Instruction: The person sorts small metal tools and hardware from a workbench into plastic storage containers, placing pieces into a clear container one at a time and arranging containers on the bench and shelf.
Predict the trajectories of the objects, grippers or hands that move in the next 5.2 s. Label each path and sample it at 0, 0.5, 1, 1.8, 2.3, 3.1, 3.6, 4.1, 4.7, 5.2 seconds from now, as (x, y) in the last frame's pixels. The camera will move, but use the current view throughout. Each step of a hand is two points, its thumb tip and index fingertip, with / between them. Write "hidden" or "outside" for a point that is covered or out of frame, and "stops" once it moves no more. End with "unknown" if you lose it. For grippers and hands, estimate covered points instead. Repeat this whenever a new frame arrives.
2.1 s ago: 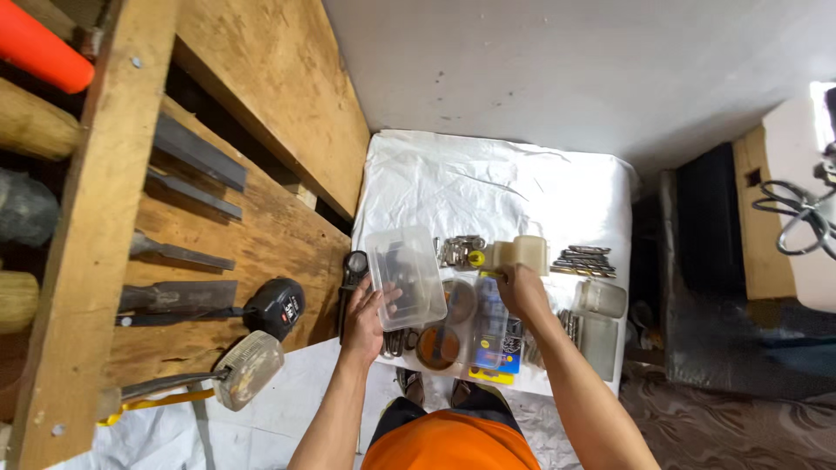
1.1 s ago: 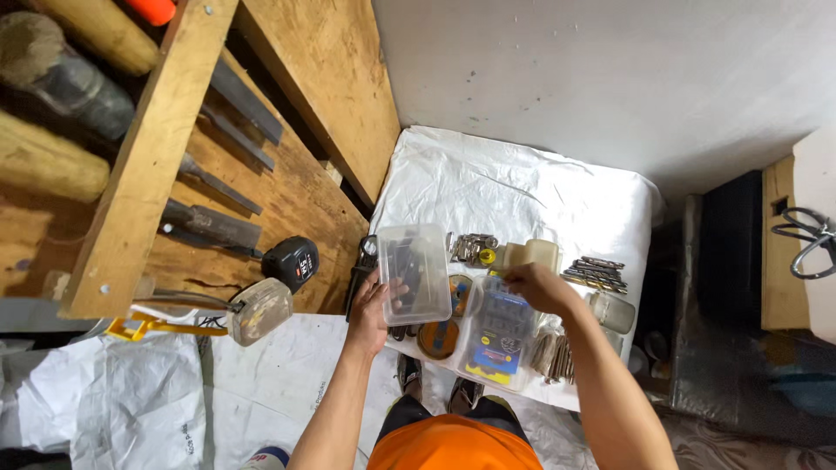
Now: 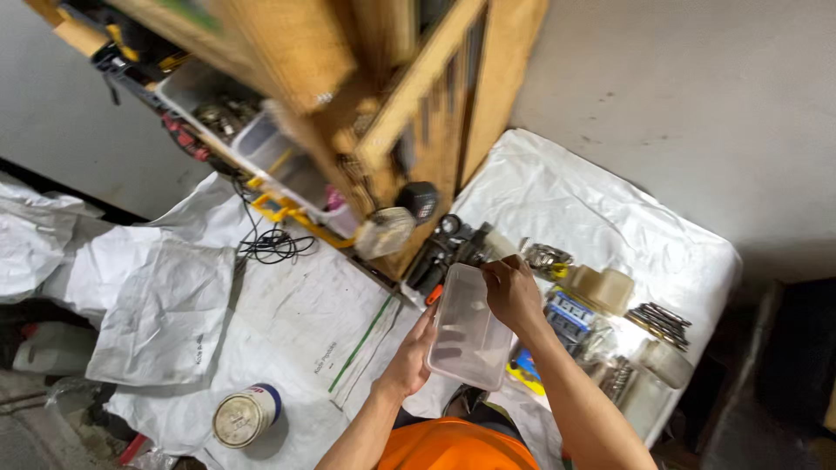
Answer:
clear rectangular plastic container: (470, 326) (352, 325) (260, 342) (140, 326) (49, 292) outside outside outside outside outside
small hinged plastic box of metal bits: hidden hidden hidden hidden (63, 56) (63, 56) (63, 56) (63, 56) (63, 56) (50, 75)
left hand: (434, 322)/(443, 300) (318, 352)/(315, 317) (218, 364)/(217, 339) (84, 333)/(91, 325) outside/(2, 287) outside outside outside outside outside
right hand: (487, 273)/(484, 268) (372, 286)/(373, 289) (260, 301)/(259, 314) (162, 314)/(173, 314) (78, 279)/(85, 283) (1, 153)/(3, 160) outside outside (39, 71)/(54, 53) (39, 82)/(64, 63)

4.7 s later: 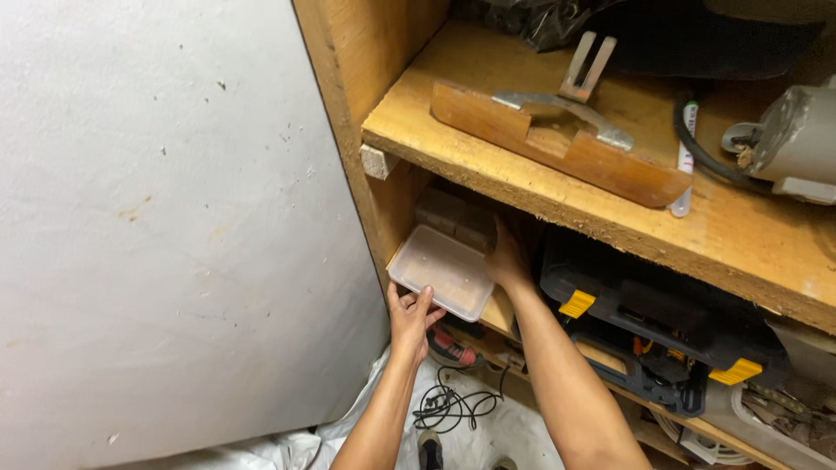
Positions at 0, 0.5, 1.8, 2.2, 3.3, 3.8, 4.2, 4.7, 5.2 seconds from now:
clear rectangular plastic container: (443, 272) (445, 273) (456, 288) (456, 288) (456, 288) (456, 288) (456, 288) hidden hidden
small hinged plastic box of metal bits: (477, 228) (479, 232) (478, 383) (506, 411) outside outside outside outside outside
left hand: (427, 289)/(396, 273) (429, 286)/(396, 270) (437, 366)/(472, 355) (475, 416)/(489, 378) outside outside outside outside outside
right hand: (486, 241)/(497, 211) (480, 252)/(494, 215) (492, 416)/(498, 345) (490, 459)/(540, 375) outside outside outside outside outside

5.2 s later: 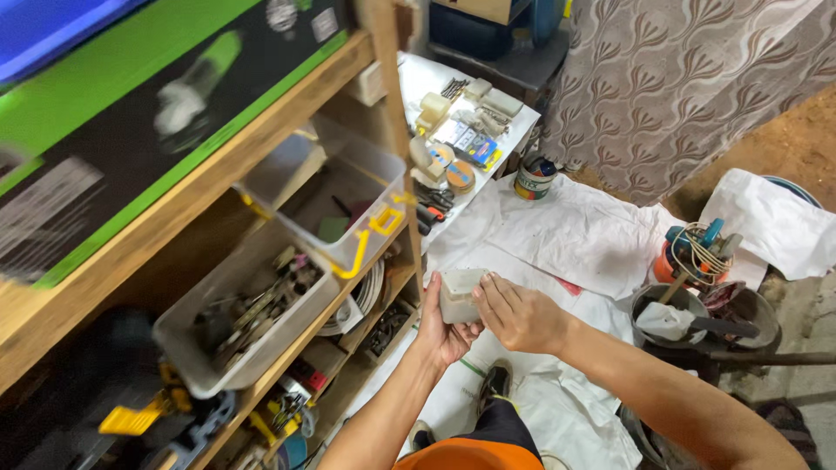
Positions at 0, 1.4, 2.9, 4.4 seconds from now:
small hinged plastic box of metal bits: (462, 296) (533, 151) (518, 103) (425, 93)
left hand: (431, 271)/(476, 287) (500, 142)/(506, 144) (532, 126)/(496, 94) (446, 104)/(411, 89)
right hand: (491, 314)/(482, 290) (545, 161)/(540, 133) (545, 72)/(539, 66) (439, 92)/(434, 92)

